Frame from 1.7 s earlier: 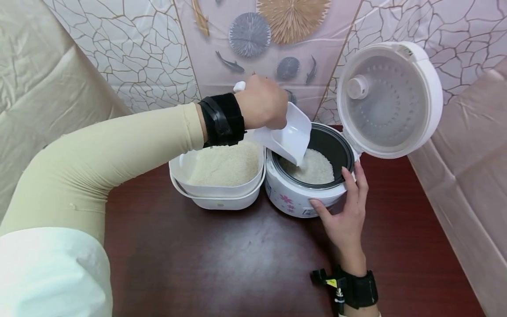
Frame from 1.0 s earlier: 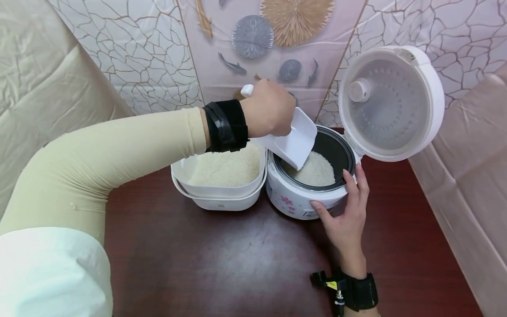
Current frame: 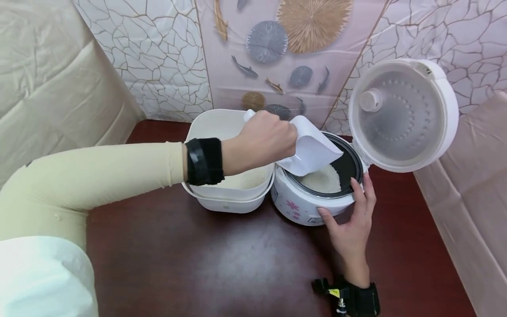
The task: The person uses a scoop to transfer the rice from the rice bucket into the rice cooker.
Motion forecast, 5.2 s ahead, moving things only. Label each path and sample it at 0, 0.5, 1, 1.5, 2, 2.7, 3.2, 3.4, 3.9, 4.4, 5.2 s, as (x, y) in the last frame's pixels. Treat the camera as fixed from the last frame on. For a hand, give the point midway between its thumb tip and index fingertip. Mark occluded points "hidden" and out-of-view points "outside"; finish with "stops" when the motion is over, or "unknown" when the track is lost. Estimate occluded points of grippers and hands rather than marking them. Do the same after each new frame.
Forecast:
white plastic rice scoop: (309, 148) (285, 139) (232, 127) (233, 120) (226, 131) (222, 144) (226, 161) (227, 162) (224, 167) (223, 166) (233, 168)
left hand: (287, 140) (255, 134) (205, 131) (206, 134) (209, 138) (217, 155) (222, 162) (223, 162) (227, 160) (228, 155) (232, 160)

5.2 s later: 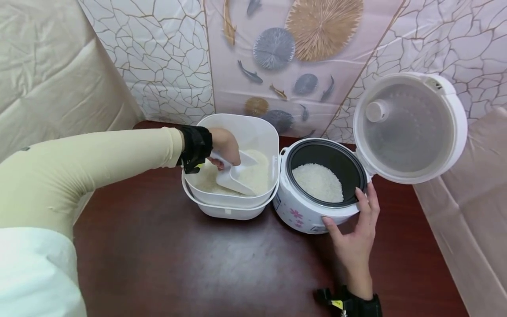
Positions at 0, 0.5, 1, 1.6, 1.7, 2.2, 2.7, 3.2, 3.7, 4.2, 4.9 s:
white plastic rice scoop: (236, 173) (238, 171) (238, 166) (239, 158) (239, 157) (236, 156) (235, 158) (235, 156) (245, 147) (259, 144) (284, 143)
left hand: (236, 165) (235, 160) (231, 154) (226, 151) (225, 151) (219, 153) (218, 155) (217, 154) (225, 147) (239, 142) (268, 140)

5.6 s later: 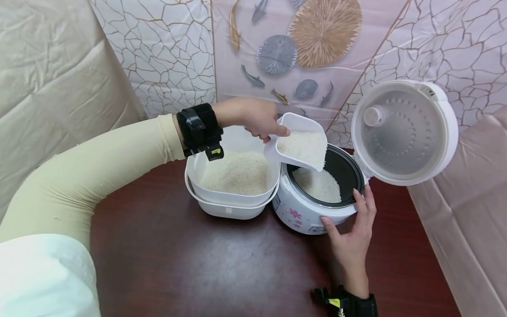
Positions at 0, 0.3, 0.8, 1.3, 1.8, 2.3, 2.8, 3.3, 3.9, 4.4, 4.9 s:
white plastic rice scoop: (295, 142) (296, 141) (296, 143) (297, 143) (298, 145) (299, 145) (302, 146) (305, 149) (307, 152) (310, 156) (316, 165)
left hand: (281, 138) (282, 138) (281, 139) (281, 139) (284, 141) (285, 140) (290, 138) (293, 141) (298, 144) (302, 150) (309, 159)

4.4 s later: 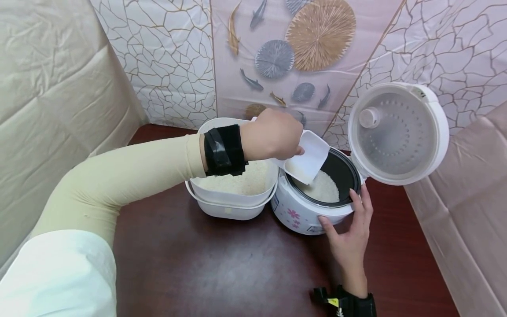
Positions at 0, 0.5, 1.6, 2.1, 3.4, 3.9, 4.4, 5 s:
white plastic rice scoop: (307, 157) (313, 165) (319, 161) (306, 154) (232, 147) (224, 155) (222, 167) (217, 168)
left hand: (299, 151) (306, 159) (297, 167) (285, 162) (216, 150) (211, 157) (218, 162) (229, 152)

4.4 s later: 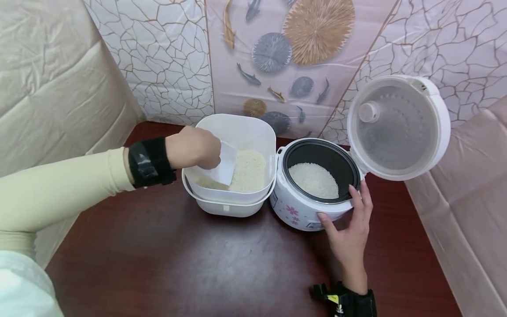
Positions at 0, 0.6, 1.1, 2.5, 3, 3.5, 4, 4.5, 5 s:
white plastic rice scoop: (219, 165) (214, 165) (222, 160) (234, 162) stops
left hand: (215, 160) (226, 149) (235, 141) (231, 157) stops

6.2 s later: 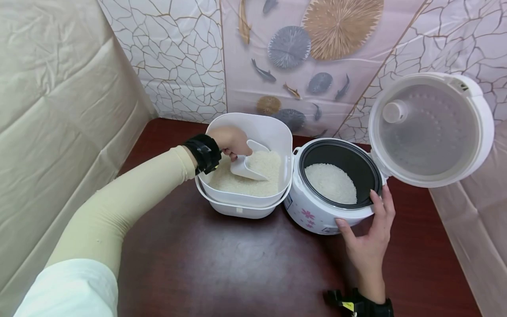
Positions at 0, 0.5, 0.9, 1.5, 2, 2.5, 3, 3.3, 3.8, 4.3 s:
white plastic rice scoop: (250, 162) (250, 162) (250, 162) (251, 163) (253, 163) (254, 157) (252, 155) (253, 154) (246, 149) (247, 141)
left hand: (246, 155) (245, 155) (245, 155) (247, 155) (249, 153) (247, 148) (243, 148) (241, 148) (230, 145) (230, 139)

